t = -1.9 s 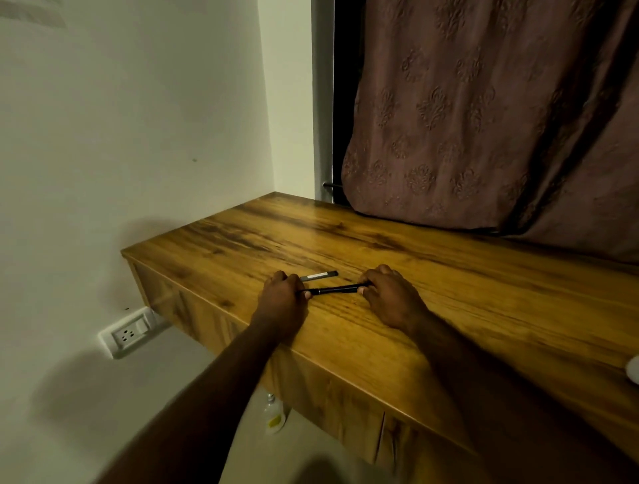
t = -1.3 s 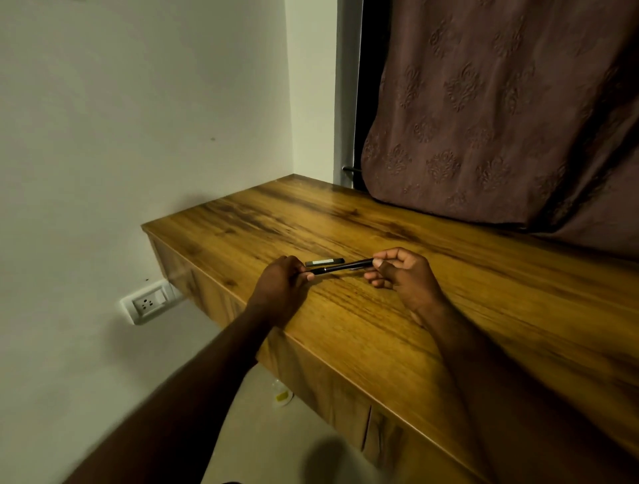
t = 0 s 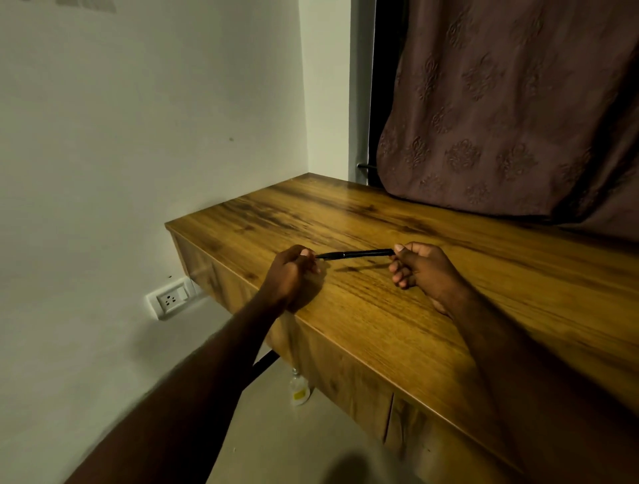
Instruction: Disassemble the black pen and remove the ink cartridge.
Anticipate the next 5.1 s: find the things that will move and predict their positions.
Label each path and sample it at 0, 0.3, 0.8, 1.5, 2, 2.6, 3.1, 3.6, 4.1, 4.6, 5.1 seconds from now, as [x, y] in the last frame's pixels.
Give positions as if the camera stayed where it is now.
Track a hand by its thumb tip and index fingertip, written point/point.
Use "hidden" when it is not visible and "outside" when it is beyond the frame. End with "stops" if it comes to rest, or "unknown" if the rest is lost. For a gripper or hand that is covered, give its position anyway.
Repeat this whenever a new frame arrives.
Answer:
black pen: [354, 253] [361, 266] [364, 268] [359, 271] [361, 274] [364, 272] [369, 269] [369, 272] [368, 276] [371, 282] [373, 282]
left hand: [306, 251]/[318, 261] [349, 260]/[349, 250] [375, 267]/[371, 262] [371, 270]/[370, 264] [369, 272]/[370, 266] [374, 271]/[371, 264] [379, 273]/[378, 264] [374, 277]/[373, 269] [372, 277]/[375, 269] [372, 280]/[373, 277] [372, 279]/[378, 274]
right hand: [394, 245]/[390, 259] [392, 258]/[387, 255] [388, 264]/[384, 260] [416, 256]/[408, 251] [422, 267]/[414, 254] [413, 250]/[413, 264] [397, 269]/[396, 269] [403, 269]/[401, 270] [428, 272]/[429, 274] [425, 276]/[430, 275] [431, 266]/[430, 262]

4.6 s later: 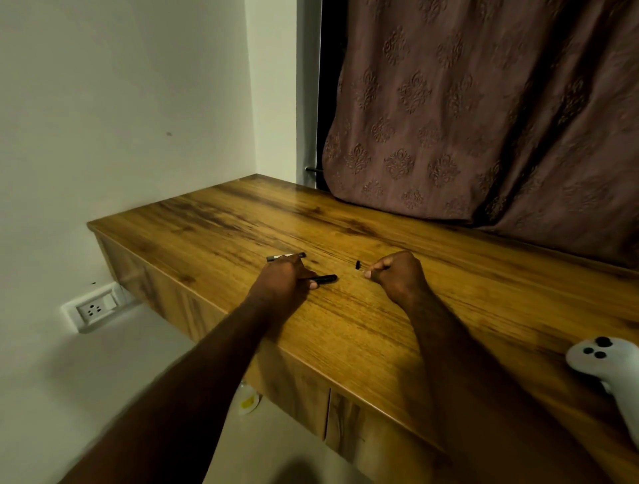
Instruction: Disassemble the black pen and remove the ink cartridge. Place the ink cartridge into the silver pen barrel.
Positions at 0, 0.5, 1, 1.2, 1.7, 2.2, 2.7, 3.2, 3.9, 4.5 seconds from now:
slim refill case with silver label: [286, 256] [286, 256] [286, 256] [286, 256] [288, 255] [298, 240] [336, 279] [331, 283] [321, 276] [336, 280]
square black refill case cap: hidden hidden [301, 254] [301, 254] [303, 254] [310, 231] hidden hidden [343, 299] [347, 301]
left hand: [313, 280]/[315, 276] [313, 278]/[320, 273] [234, 254]/[237, 248] [257, 257]/[254, 258] [285, 257]/[281, 264] [291, 247]/[292, 248] [338, 282]/[334, 277] [342, 284]/[329, 285] [328, 277]/[324, 272] [328, 281]/[333, 269]
right hand: [364, 274]/[368, 274] [369, 264]/[368, 261] [318, 279]/[319, 265] [317, 276]/[315, 270] [346, 243]/[344, 246] [337, 247]/[336, 263] [349, 267]/[345, 283] [347, 271]/[345, 280] [346, 300]/[341, 298] [356, 270]/[349, 290]

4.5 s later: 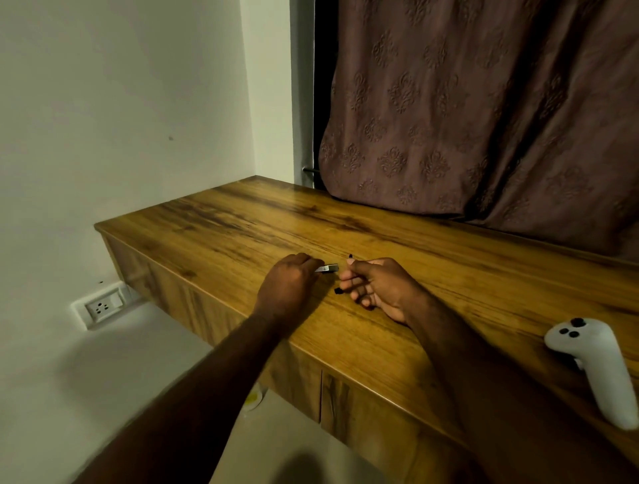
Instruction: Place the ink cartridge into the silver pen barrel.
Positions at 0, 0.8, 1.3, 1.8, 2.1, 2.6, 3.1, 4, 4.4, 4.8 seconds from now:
slim refill case with silver label: [324, 268] [342, 266] [338, 268] [341, 270] [344, 270] [342, 270] [332, 264] [322, 260] [315, 257] [313, 257]
left hand: [320, 272]/[325, 261] [322, 273]/[335, 262] [321, 280]/[330, 264] [321, 283]/[333, 266] [322, 284]/[335, 266] [326, 279]/[333, 268] [322, 274]/[327, 259] [327, 264]/[324, 257] [318, 259]/[314, 255] [315, 259]/[313, 256]
right hand: [347, 261]/[340, 280] [348, 261]/[347, 281] [349, 269]/[344, 281] [351, 263]/[345, 283] [349, 265]/[347, 285] [348, 267]/[347, 285] [352, 260]/[346, 273] [365, 251]/[365, 253] [379, 249]/[377, 251] [384, 253]/[383, 263]

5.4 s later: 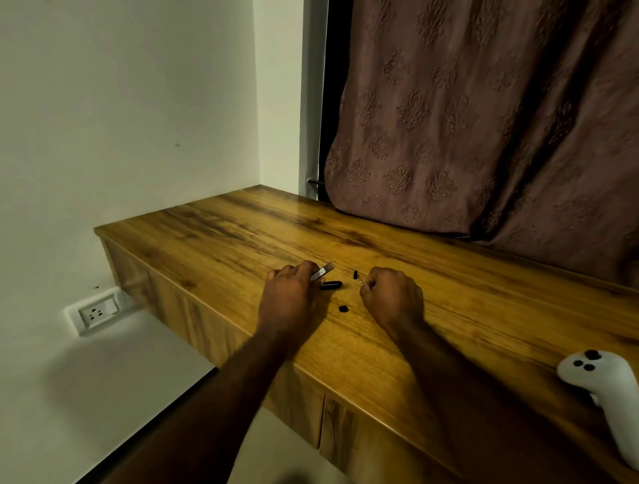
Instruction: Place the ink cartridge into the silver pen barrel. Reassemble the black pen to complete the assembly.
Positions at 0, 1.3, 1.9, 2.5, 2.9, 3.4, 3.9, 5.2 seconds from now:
slim refill case with silver label: [318, 273] [319, 273] [318, 273] [317, 272] [319, 275] [327, 279] [333, 283] [338, 281]
square black refill case cap: [343, 308] [343, 308] [343, 308] [343, 308] [342, 308] hidden hidden [347, 279]
left hand: [321, 276]/[318, 273] [322, 278]/[319, 275] [321, 277]/[318, 274] [318, 276]/[316, 274] [317, 278]/[317, 274] [323, 281]/[323, 275] [334, 287]/[331, 282] [330, 284]/[329, 277]
right hand: [365, 281]/[368, 285] [365, 284]/[368, 288] [360, 285]/[369, 296] [362, 288]/[374, 301] [334, 311]/[332, 304] [368, 279]/[368, 279] [359, 273]/[360, 264] [350, 277]/[353, 273]

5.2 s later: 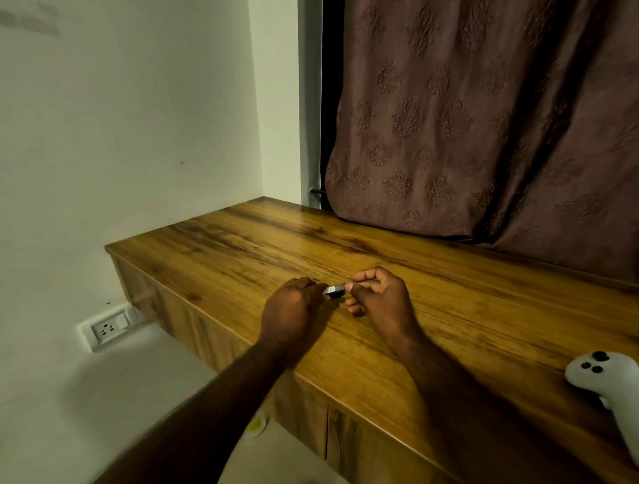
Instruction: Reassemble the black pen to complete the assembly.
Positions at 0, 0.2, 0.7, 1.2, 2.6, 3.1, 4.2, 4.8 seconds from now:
black pen: [332, 295] [332, 295] [332, 295] [332, 295] [309, 257] [325, 257] [322, 272] [323, 276]
slim refill case with silver label: [332, 289] [287, 268] [280, 267] stops
square black refill case cap: [347, 286] [300, 262] [293, 267] stops
thin dark refill: [363, 288] [363, 288] [363, 288] [363, 288] [337, 266] [350, 261] hidden hidden
left hand: [330, 293]/[330, 286] [286, 272]/[285, 266] [282, 277]/[279, 274] [296, 284]/[290, 277] [329, 264]/[331, 263] [340, 258]/[338, 251] [336, 282]/[329, 275] [330, 283]/[328, 277]
right hand: [350, 285]/[353, 280] [375, 269]/[375, 272] [380, 270]/[380, 273] [360, 290]/[371, 294] [342, 273]/[338, 275] [348, 272]/[345, 277] [350, 269]/[345, 273] [347, 274]/[343, 274]

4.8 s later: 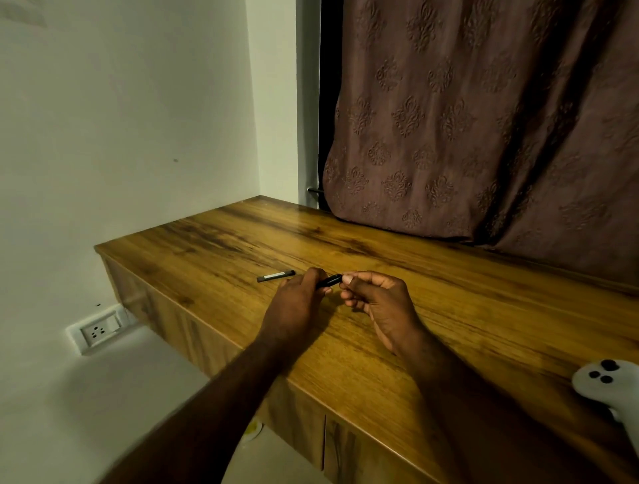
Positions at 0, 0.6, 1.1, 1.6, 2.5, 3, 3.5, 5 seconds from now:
left hand: [328, 286]/[326, 280] [337, 289]/[329, 280] [331, 292]/[327, 279] [333, 286]/[330, 278] [321, 291]/[328, 266] [333, 287]/[331, 274] [335, 292]/[331, 276] [333, 293]/[333, 281]
right hand: [345, 278]/[341, 278] [348, 281]/[337, 277] [347, 289]/[330, 285] [359, 279]/[348, 272] [360, 291]/[361, 294] [378, 277]/[375, 275] [357, 281]/[354, 275] [353, 277]/[349, 285]

